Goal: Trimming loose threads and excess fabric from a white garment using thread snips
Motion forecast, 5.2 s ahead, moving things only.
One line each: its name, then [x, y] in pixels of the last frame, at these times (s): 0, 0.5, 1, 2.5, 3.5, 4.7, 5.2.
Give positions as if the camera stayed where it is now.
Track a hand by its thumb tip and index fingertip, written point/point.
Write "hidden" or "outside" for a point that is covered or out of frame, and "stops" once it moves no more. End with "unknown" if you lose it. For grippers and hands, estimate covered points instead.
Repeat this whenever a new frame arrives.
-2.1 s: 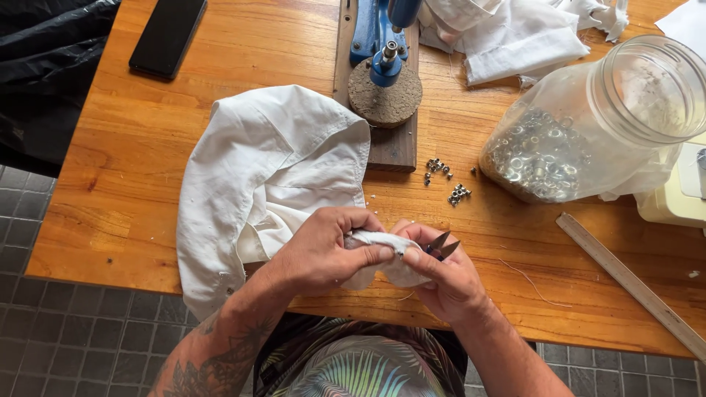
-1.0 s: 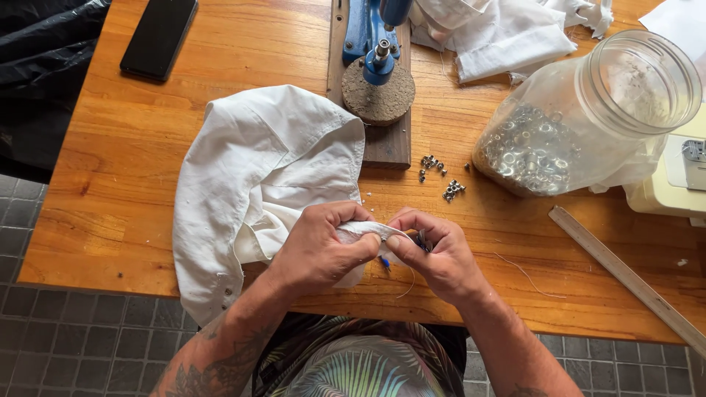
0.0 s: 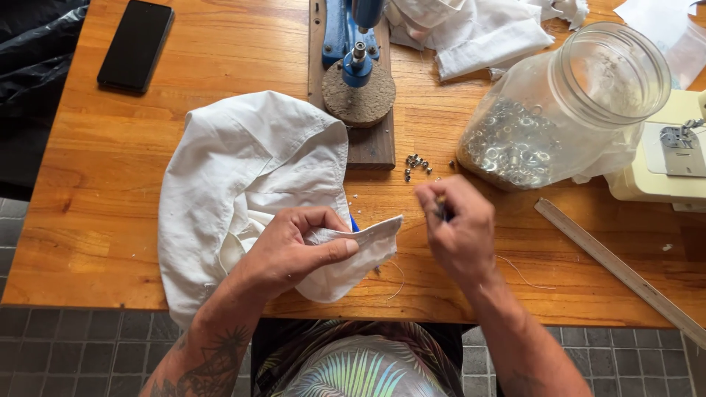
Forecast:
dark metal thread snips: [442, 208] [418, 188] [435, 218] [422, 271] [408, 237] [405, 233] [417, 234]
small metal eyelet: hidden hidden [395, 210] hidden [367, 239] [370, 233] [378, 229]
left hand: [352, 248]/[350, 243] [352, 243]/[364, 226] [359, 259]/[369, 249] [348, 283]/[362, 275] [361, 240]/[352, 227] [363, 233]/[353, 212] [369, 235]/[348, 210]
right hand: [418, 187]/[417, 196] [405, 182]/[411, 177] [396, 222]/[401, 210] [379, 280]/[376, 266] [371, 235]/[367, 232] [375, 229]/[369, 231] [383, 224]/[379, 227]

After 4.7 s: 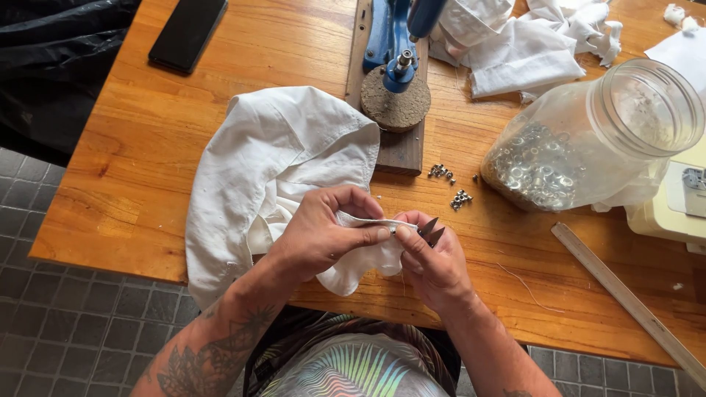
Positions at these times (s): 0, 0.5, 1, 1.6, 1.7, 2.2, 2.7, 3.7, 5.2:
small metal eyelet: [394, 232] [402, 229] [380, 224] stops
left hand: [389, 230]/[381, 210] [395, 233]/[375, 207] [378, 228]/[380, 199] [381, 224]/[380, 193] [379, 224]/[377, 194] [372, 225]/[370, 193] [379, 228]/[372, 204] [371, 226]/[355, 218] [383, 224]/[380, 210]
right hand: [399, 229]/[391, 231] [408, 225]/[402, 228] [411, 222]/[406, 224] [390, 225]/[393, 214] [389, 224]/[393, 215] [383, 228]/[384, 220] [386, 225]/[387, 223] [384, 223]/[385, 216] [387, 223]/[390, 223]

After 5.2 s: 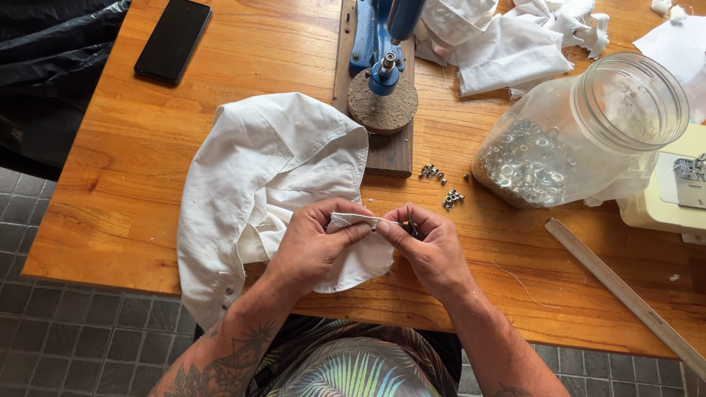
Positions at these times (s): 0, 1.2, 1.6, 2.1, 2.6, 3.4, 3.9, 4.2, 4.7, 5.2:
dark metal thread snips: [413, 228] [414, 245] [426, 238] [434, 242] [439, 234] [447, 238] [450, 243] [454, 262] [456, 297] [454, 249]
small metal eyelet: [374, 228] [383, 242] [398, 244] [402, 249] [407, 241] [419, 238] [428, 241] [423, 251] [420, 254] hidden
left hand: [374, 227]/[371, 213] [376, 230]/[377, 205] [339, 196]/[350, 196] [371, 236]/[371, 234] [365, 221]/[370, 198] [379, 234]/[368, 239] [390, 227]/[391, 179] [385, 233]/[390, 217] [364, 245]/[360, 252] [376, 222]/[372, 203]
right hand: [378, 226]/[382, 226] [386, 238]/[388, 243] [396, 243]/[398, 243] [404, 247]/[403, 245] [410, 244]/[408, 243] [421, 241]/[418, 240] [433, 241]/[423, 237] [430, 248]/[431, 253] [432, 266]/[431, 264] [423, 243]/[425, 236]

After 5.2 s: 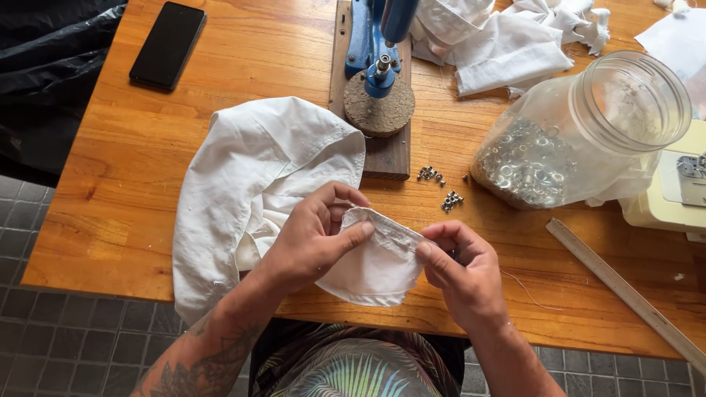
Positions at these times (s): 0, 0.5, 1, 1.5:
dark metal thread snips: [453, 254] [436, 242] [420, 245] [412, 241]
left hand: [373, 228]/[369, 208] [372, 213]/[381, 220] [371, 217]/[381, 226] [373, 216]/[379, 227]
right hand: [422, 247]/[424, 240] [432, 253]/[429, 225] [417, 257]/[419, 224] [414, 255]/[415, 226]

